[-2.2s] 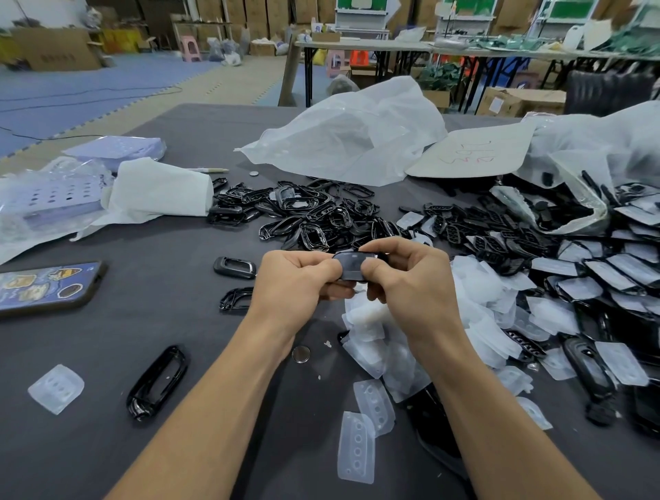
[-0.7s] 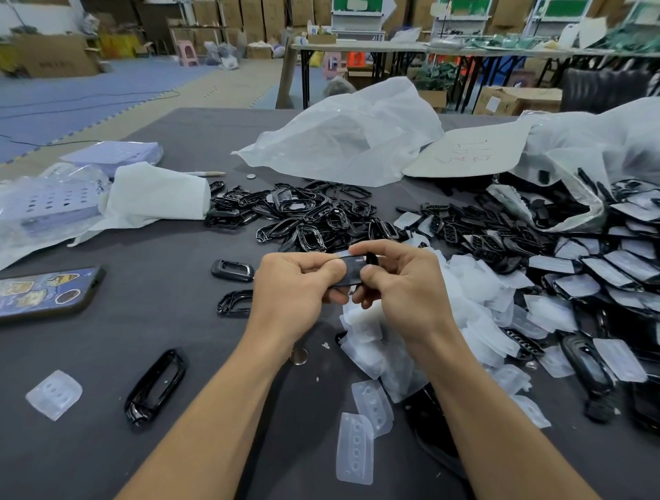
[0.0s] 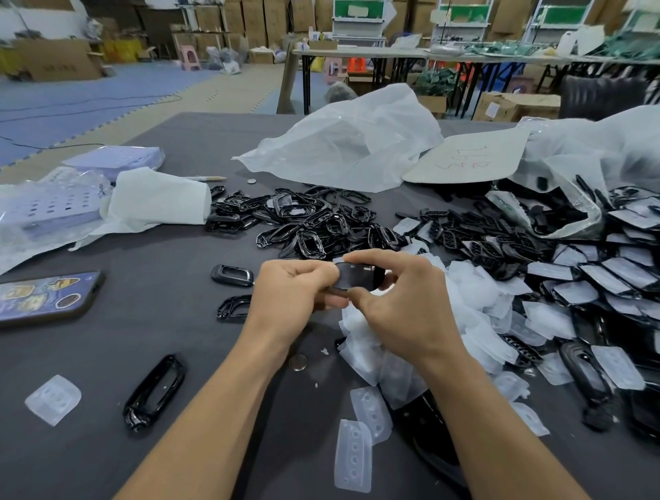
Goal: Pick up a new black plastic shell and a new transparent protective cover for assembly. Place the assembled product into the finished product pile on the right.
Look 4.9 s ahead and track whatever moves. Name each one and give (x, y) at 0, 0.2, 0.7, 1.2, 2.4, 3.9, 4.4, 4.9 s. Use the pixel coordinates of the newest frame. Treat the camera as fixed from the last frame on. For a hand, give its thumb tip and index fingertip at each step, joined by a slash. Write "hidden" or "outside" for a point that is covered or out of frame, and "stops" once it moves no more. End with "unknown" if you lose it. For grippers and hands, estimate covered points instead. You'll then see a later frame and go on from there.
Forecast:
glossy black plastic shell frame: hidden hidden hidden hidden (366, 245) (448, 219) (372, 248) (348, 266)
black plastic button insert: hidden hidden hidden hidden hidden hidden (363, 239) (340, 260)
left hand: (334, 275)/(348, 279) (321, 283)/(343, 270) (327, 285)/(341, 281) (331, 261)/(343, 260) (303, 279)/(311, 264) (441, 224)/(441, 237) (354, 252)/(356, 231) (337, 256)/(327, 243)
right hand: (350, 290)/(342, 257) (351, 288)/(346, 256) (342, 293)/(338, 258) (522, 245)/(519, 202) (367, 255)/(368, 230) (459, 231)/(439, 205) (378, 256)/(370, 235) (357, 266)/(346, 250)

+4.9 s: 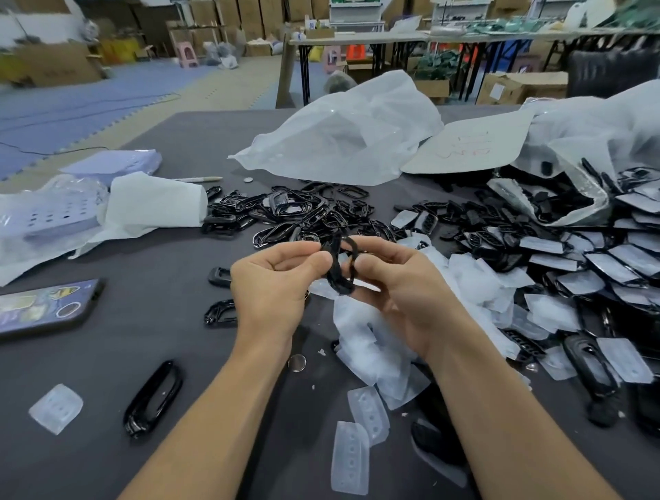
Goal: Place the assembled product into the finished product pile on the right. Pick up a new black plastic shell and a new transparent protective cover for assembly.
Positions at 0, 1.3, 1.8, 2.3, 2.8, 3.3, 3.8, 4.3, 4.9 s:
glossy black plastic shell frame: (343, 265) (345, 259) (345, 263) (343, 281) (338, 274) (342, 252) (328, 253) (334, 253) (334, 254)
black plastic button insert: (335, 260) (343, 256) (344, 260) (341, 277) (337, 271) (332, 262) (328, 254) (334, 255) (334, 256)
left hand: (331, 255)/(320, 243) (331, 260)/(327, 246) (331, 262)/(328, 248) (339, 261)/(338, 260) (328, 255)/(325, 248) (310, 234)/(338, 260) (313, 256)/(315, 230) (324, 270)/(331, 247) (322, 257)/(329, 250)
right hand: (352, 265)/(340, 249) (346, 262)/(348, 248) (345, 269)/(342, 253) (341, 284)/(334, 273) (344, 276)/(334, 269) (354, 257)/(343, 241) (343, 265)/(339, 237) (348, 260)/(347, 250) (350, 262)/(343, 265)

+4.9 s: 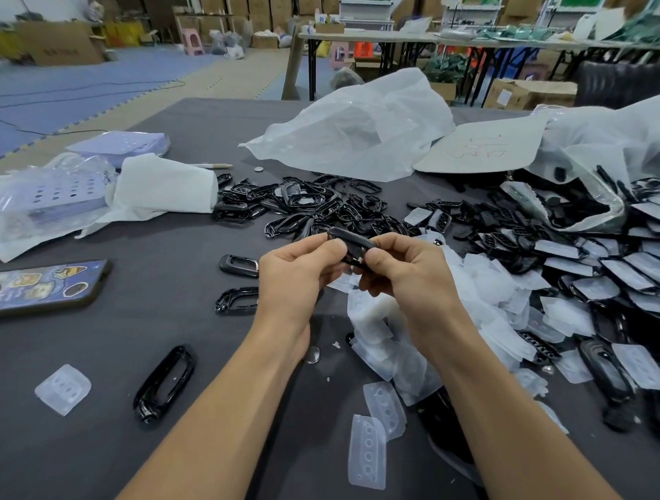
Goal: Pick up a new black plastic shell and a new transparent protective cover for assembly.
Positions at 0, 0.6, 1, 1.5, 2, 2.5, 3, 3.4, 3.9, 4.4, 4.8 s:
glossy black plastic shell frame: (352, 246) (363, 251) (363, 250) (367, 255) (344, 245) (313, 240) (294, 237) (298, 236) (325, 250) (341, 255) (350, 260)
black plastic button insert: (352, 248) (363, 252) (363, 252) (367, 255) (344, 245) (313, 240) (296, 238) (300, 237) (326, 249) (341, 253) (350, 258)
translucent protective cover: hidden hidden hidden hidden hidden hidden hidden (369, 221) (364, 254) (356, 246) (374, 242)
left hand: (339, 248)/(347, 242) (362, 267)/(356, 269) (348, 263)/(347, 243) (340, 286)/(361, 236) (346, 247)/(349, 243) (313, 240)/(307, 228) (290, 236)/(288, 225) (294, 233)/(291, 223) (324, 245)/(326, 230) (338, 254)/(338, 243) (349, 254)/(346, 239)
right hand: (367, 255)/(360, 257) (379, 252)/(371, 245) (382, 251)/(373, 240) (381, 253)/(381, 236) (364, 237)/(353, 256) (376, 250)/(365, 255) (359, 256)/(357, 261) (374, 219)/(370, 219) (362, 257)/(365, 229) (360, 249)/(355, 248) (374, 233)/(379, 247)

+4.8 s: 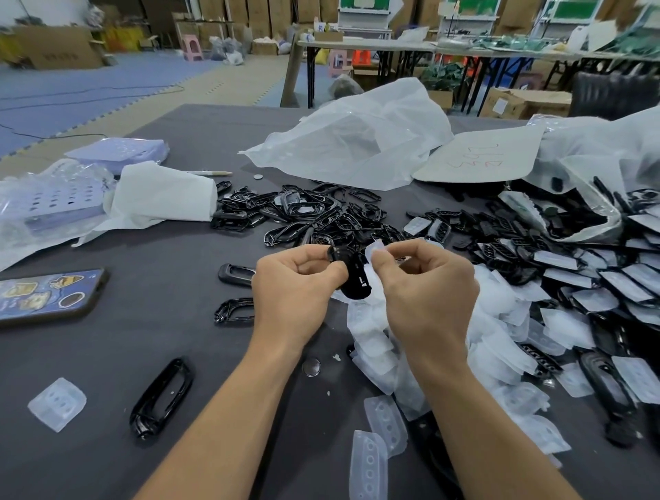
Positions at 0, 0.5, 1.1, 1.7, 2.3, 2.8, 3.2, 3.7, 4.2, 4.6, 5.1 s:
translucent protective cover: (374, 254) (361, 259) (350, 274) (350, 273) (352, 276) (348, 267) (348, 270) (350, 272) (349, 268) (350, 271) (352, 274)
left hand: (349, 266)/(346, 250) (343, 267)/(348, 252) (351, 261)/(337, 254) (347, 278)/(354, 268) (342, 270)/(354, 271) (331, 270)/(349, 258) (338, 267)/(348, 261) (339, 265)/(345, 263) (329, 269)/(348, 259) (336, 271)/(343, 267) (341, 269)/(351, 261)
right hand: (375, 244)/(379, 258) (361, 256)/(355, 268) (342, 264)/(350, 270) (341, 258)/(359, 272) (345, 265)/(367, 271) (352, 267)/(354, 269) (350, 268)/(352, 265) (353, 266)/(350, 266) (356, 265)/(351, 260) (355, 265)/(350, 258) (361, 271)/(350, 264)

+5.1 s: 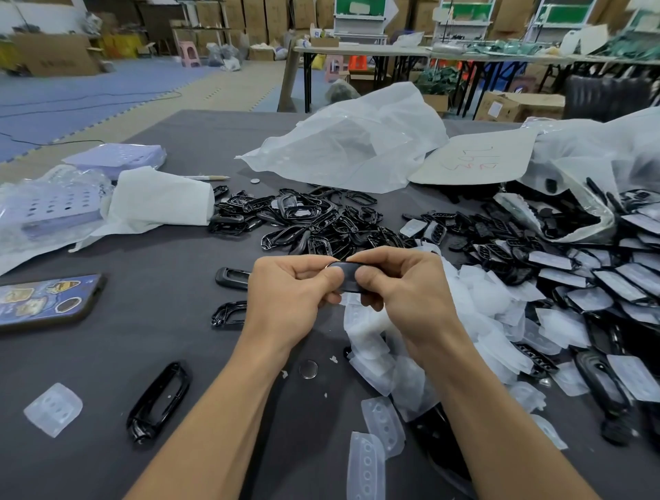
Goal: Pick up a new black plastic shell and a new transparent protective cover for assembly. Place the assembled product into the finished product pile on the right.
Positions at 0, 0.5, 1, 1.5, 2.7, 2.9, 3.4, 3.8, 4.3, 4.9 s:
glossy black plastic shell frame: (349, 276) (351, 275) (355, 281) (362, 281) hidden hidden hidden hidden hidden hidden
glossy black plastic shell frame: hidden hidden hidden hidden (380, 238) (359, 246) (327, 289) (335, 292) (367, 297) hidden
left hand: (338, 272)/(347, 264) (335, 269)/(340, 263) (348, 261)/(354, 253) (348, 264)/(355, 267) (330, 294)/(340, 287) (342, 294)/(344, 292) (263, 226)/(260, 187) (281, 232)/(303, 220) (328, 299)/(346, 297) (435, 214)/(453, 214)
right hand: (358, 274)/(346, 266) (365, 281)/(351, 258) (363, 271)/(348, 270) (352, 298)/(351, 266) (384, 245)/(371, 250) (356, 262)/(361, 261) (337, 281)/(343, 280) (356, 288)/(347, 282) (387, 284)/(378, 267) (446, 262)/(428, 262)

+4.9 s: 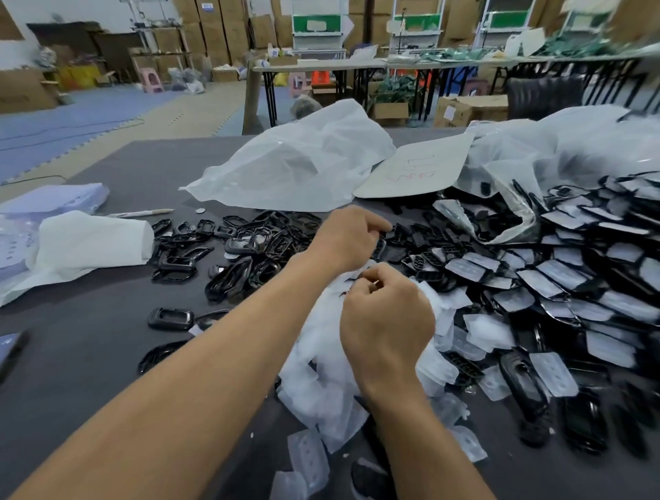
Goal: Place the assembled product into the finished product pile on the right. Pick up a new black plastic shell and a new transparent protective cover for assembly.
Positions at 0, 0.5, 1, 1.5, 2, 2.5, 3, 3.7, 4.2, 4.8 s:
glossy black plastic shell frame: hidden hidden (301, 307) (277, 311) (296, 294) (288, 297) (285, 294) (278, 286) (282, 286) (297, 309)
black plastic button insert: hidden hidden (289, 273) (271, 305) (289, 296) (284, 297) (279, 291) (275, 283) (280, 284) (285, 331)
left hand: (368, 231)/(386, 229) (359, 245)/(381, 233) (277, 274)/(270, 249) (265, 305)/(251, 262) (281, 323)/(275, 288) (270, 309)/(266, 284) (269, 308)/(262, 281) (255, 302)/(260, 270) (258, 298)/(257, 276) (274, 305)/(281, 278)
right hand: (370, 282)/(355, 283) (366, 286)/(349, 288) (319, 282)/(312, 270) (289, 295)/(288, 294) (303, 280)/(308, 286) (294, 293)/(291, 293) (291, 298)/(286, 298) (314, 268)/(284, 289) (309, 276)/(279, 295) (295, 287)/(272, 299)

